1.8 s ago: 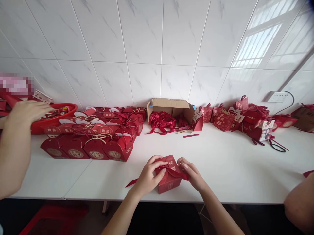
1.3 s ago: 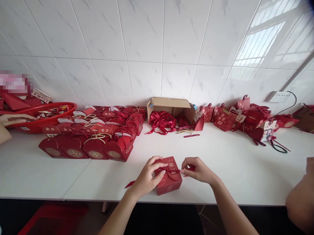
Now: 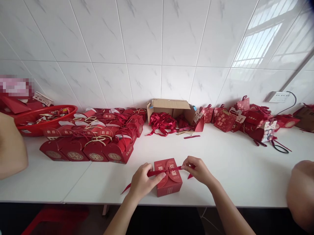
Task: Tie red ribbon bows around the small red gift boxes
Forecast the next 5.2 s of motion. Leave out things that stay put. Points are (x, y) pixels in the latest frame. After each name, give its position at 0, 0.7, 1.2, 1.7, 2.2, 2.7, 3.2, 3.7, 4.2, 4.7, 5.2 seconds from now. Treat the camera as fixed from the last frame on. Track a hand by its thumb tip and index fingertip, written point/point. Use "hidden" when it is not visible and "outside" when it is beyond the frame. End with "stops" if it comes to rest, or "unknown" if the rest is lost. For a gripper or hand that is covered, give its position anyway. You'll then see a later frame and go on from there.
red satin ribbon: (167, 171) (167, 168) (171, 162) (172, 163) (164, 168) (166, 165) (165, 163) (164, 165) (164, 168) (163, 169) (166, 171)
left hand: (162, 172)/(152, 174) (141, 163)/(146, 161) (167, 145)/(168, 148) (165, 141)/(169, 148) (163, 172)/(160, 170) (170, 168)/(168, 172) (164, 167)/(166, 169) (161, 169)/(162, 172) (163, 171)/(166, 174) (158, 173)/(159, 174) (159, 170)/(154, 175)
right hand: (182, 166)/(183, 167) (187, 158)/(183, 157) (181, 146)/(181, 143) (185, 140)/(186, 140) (172, 171)/(169, 160) (165, 176)/(162, 171) (164, 176)/(162, 169) (165, 175)/(162, 168) (165, 174)/(161, 170) (165, 175)/(161, 168) (176, 166)/(183, 175)

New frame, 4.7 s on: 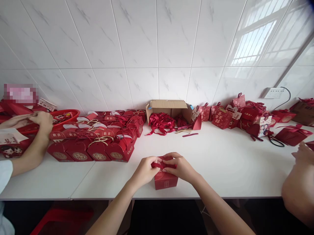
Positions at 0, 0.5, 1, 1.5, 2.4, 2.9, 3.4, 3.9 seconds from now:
red satin ribbon: (161, 164) (164, 167) (164, 165) (163, 165) (164, 155) (165, 164) (159, 164) (158, 161)
left hand: (157, 169)/(157, 169) (157, 166)/(153, 170) (149, 162)/(148, 159) (149, 173)/(152, 171) (156, 138)/(160, 136) (159, 154)/(159, 150) (156, 164)/(159, 166) (156, 162)/(155, 166)
right hand: (163, 170)/(160, 164) (173, 162)/(180, 170) (181, 157)/(182, 159) (180, 161)/(175, 168) (171, 137)/(170, 139) (182, 144)/(181, 146) (160, 168)/(156, 162) (159, 169)/(156, 163)

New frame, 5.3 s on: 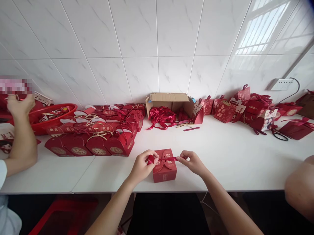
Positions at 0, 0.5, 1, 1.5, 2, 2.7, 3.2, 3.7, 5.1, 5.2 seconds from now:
red satin ribbon: (163, 160) (163, 160) (163, 158) (163, 147) (162, 143) (163, 158) (163, 162) (162, 162) (167, 155) (167, 156)
left hand: (158, 159)/(158, 160) (146, 174)/(150, 174) (142, 149)/(139, 149) (156, 133)/(155, 132) (158, 128)/(156, 128) (145, 158)/(143, 158) (155, 159)/(146, 165) (154, 159)/(146, 163) (163, 152)/(163, 154) (161, 152)/(162, 150)
right hand: (177, 156)/(181, 162) (186, 163)/(180, 165) (187, 143)/(187, 144) (171, 133)/(167, 135) (166, 134)/(162, 135) (179, 154)/(178, 142) (172, 160)/(178, 161) (174, 161)/(179, 164) (172, 156)/(173, 165) (171, 159)/(168, 159)

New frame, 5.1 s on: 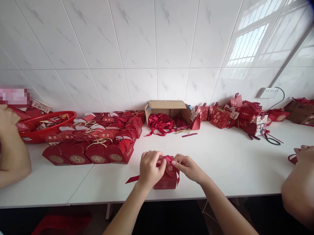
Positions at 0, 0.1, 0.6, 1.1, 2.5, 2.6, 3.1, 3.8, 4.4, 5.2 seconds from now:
red satin ribbon: (167, 161) (167, 162) (164, 166) (164, 165) (163, 161) (163, 160) (162, 162) (165, 162) (165, 165) (165, 171)
left hand: (163, 158)/(163, 160) (161, 158)/(162, 156) (152, 166)/(151, 155) (155, 164)/(149, 174) (157, 163)/(159, 165) (159, 164)/(159, 165) (160, 164)/(159, 165) (161, 161)/(159, 163) (161, 165)/(163, 165) (161, 166)/(165, 168)
right hand: (172, 162)/(173, 171) (171, 165)/(168, 166) (166, 164)/(164, 167) (165, 165)/(162, 171) (163, 161)/(170, 160) (163, 161)/(169, 162) (165, 162)/(162, 161) (163, 163)/(163, 172) (170, 162)/(167, 169) (177, 178)/(172, 165)

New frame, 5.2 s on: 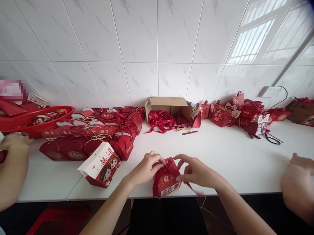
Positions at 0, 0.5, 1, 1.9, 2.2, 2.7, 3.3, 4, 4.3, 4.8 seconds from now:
left hand: (161, 164)/(165, 166) (163, 163)/(167, 164) (160, 161)/(164, 164) (161, 167)/(162, 166) (161, 170)/(161, 169) (162, 168)/(163, 169) (165, 167)/(163, 170) (170, 166)/(169, 169) (169, 169)/(167, 169) (171, 166)/(167, 169)
right hand: (178, 176)/(172, 163) (171, 164)/(167, 164) (169, 173)/(160, 173) (169, 175)/(159, 176) (169, 174)/(161, 177) (170, 174)/(161, 177) (169, 175)/(161, 177) (173, 165)/(175, 163) (174, 163)/(178, 162) (173, 163)/(176, 161)

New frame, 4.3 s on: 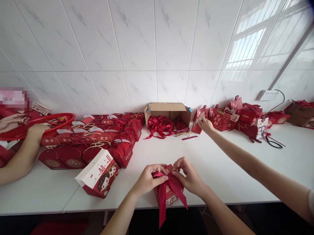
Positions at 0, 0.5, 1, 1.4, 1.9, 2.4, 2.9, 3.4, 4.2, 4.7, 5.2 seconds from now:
small red gift box: (168, 187) (168, 188) (168, 188) (169, 188) (169, 190) (169, 190) (168, 191) (168, 194) (168, 194) (167, 192) (167, 191)
left hand: (168, 178)/(166, 178) (170, 174)/(166, 177) (169, 172)/(163, 178) (171, 178)/(163, 180) (169, 175)/(163, 180) (170, 180)/(167, 180) (170, 181)/(165, 178) (170, 180)/(166, 180) (171, 180)/(163, 183) stops
right hand: (174, 171)/(177, 170) (173, 171)/(176, 169) (173, 171)/(178, 169) (174, 170)/(181, 167) (175, 171)/(181, 168) (174, 170)/(181, 168) (178, 177)/(174, 174) (172, 173)/(170, 170) (177, 174)/(169, 172) (179, 173)/(179, 175) (178, 172)/(180, 172)

